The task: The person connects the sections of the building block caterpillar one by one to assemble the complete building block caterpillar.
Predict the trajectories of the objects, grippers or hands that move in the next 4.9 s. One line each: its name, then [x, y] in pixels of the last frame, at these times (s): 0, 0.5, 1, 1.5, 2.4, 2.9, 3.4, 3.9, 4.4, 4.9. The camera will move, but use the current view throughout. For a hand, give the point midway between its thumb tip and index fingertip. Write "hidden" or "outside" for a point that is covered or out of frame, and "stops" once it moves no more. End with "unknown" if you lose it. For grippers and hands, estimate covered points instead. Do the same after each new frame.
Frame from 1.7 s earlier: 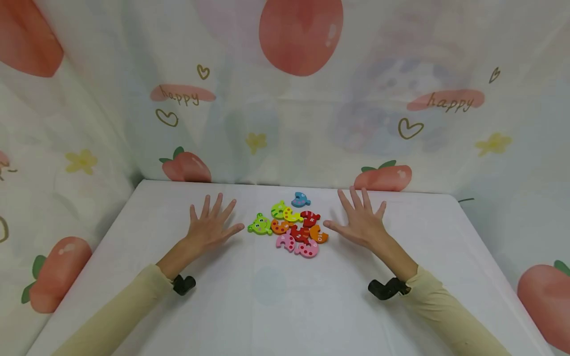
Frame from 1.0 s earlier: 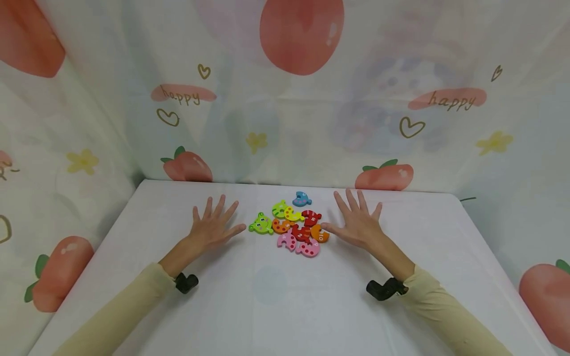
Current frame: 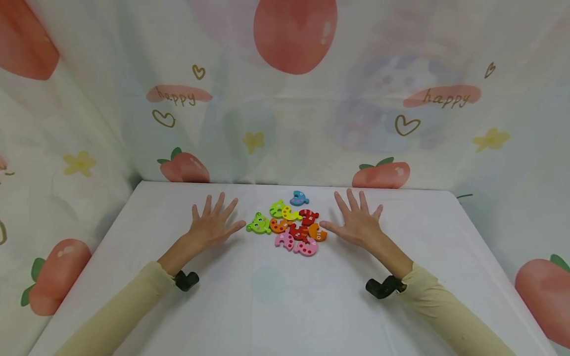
green caterpillar head block: [259, 224] [259, 224] [261, 225] [262, 224] [220, 217] [215, 217] [207, 216] stops
red dotted caterpillar segment: [298, 233] [298, 233] [295, 231] [295, 231] [295, 231] [300, 231] [259, 229] [234, 234] [232, 232] [217, 221]
right hand: [340, 208] [324, 223] [302, 235] [302, 234] [303, 233] [303, 231] [265, 230] [241, 234] [238, 232] [225, 222]

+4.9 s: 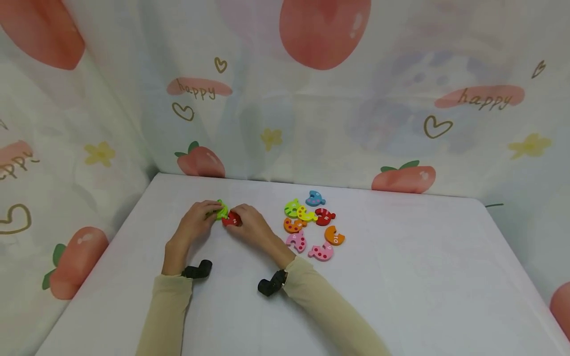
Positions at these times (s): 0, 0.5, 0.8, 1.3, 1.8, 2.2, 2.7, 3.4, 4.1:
right hand: [240, 219] [237, 218] [237, 219] [237, 219] [262, 208] [325, 207] [338, 206] [334, 211] [310, 225]

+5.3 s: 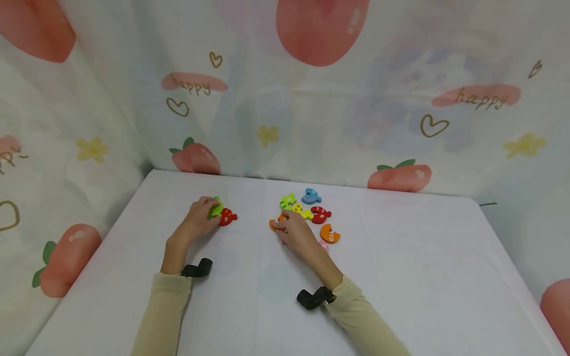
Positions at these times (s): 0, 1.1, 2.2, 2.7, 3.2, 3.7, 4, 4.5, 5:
orange dotted caterpillar segment: [278, 223] [275, 229] [271, 229] [235, 217] [234, 218] stops
right hand: [284, 228] [280, 228] [275, 228] [242, 216] [241, 218] [243, 221] [270, 212] [336, 198] [338, 200]

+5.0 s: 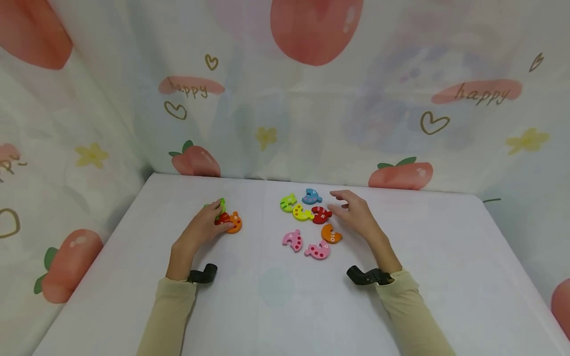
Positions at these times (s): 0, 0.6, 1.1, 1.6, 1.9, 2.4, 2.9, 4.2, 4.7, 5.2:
right hand: [339, 200] [345, 199] [345, 200] [339, 202] [338, 202] [339, 201] [336, 205] [302, 232] [301, 242] [301, 241]

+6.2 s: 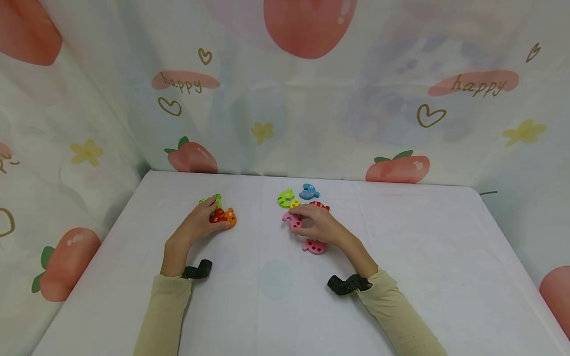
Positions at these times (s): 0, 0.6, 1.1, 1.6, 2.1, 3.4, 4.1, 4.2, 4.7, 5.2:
pink dotted caterpillar segment: [292, 222] [287, 220] [242, 208] [233, 207] stops
right hand: [302, 222] [295, 222] [251, 208] [242, 208] [240, 208] [249, 216] [326, 221] [329, 218] [334, 217] [335, 218]

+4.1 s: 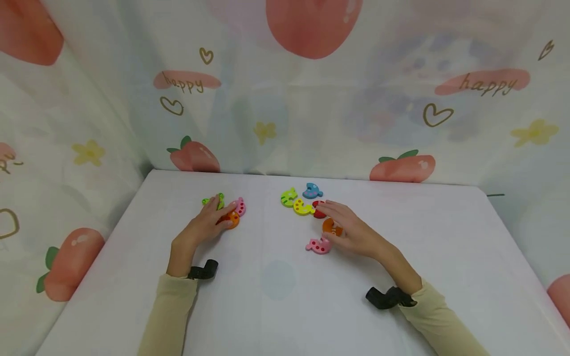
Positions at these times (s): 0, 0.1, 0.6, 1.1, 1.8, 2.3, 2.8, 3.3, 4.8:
right hand: [329, 222] [333, 220] [337, 218] [338, 219] [338, 219] [337, 221] [306, 209] [291, 200] [289, 201]

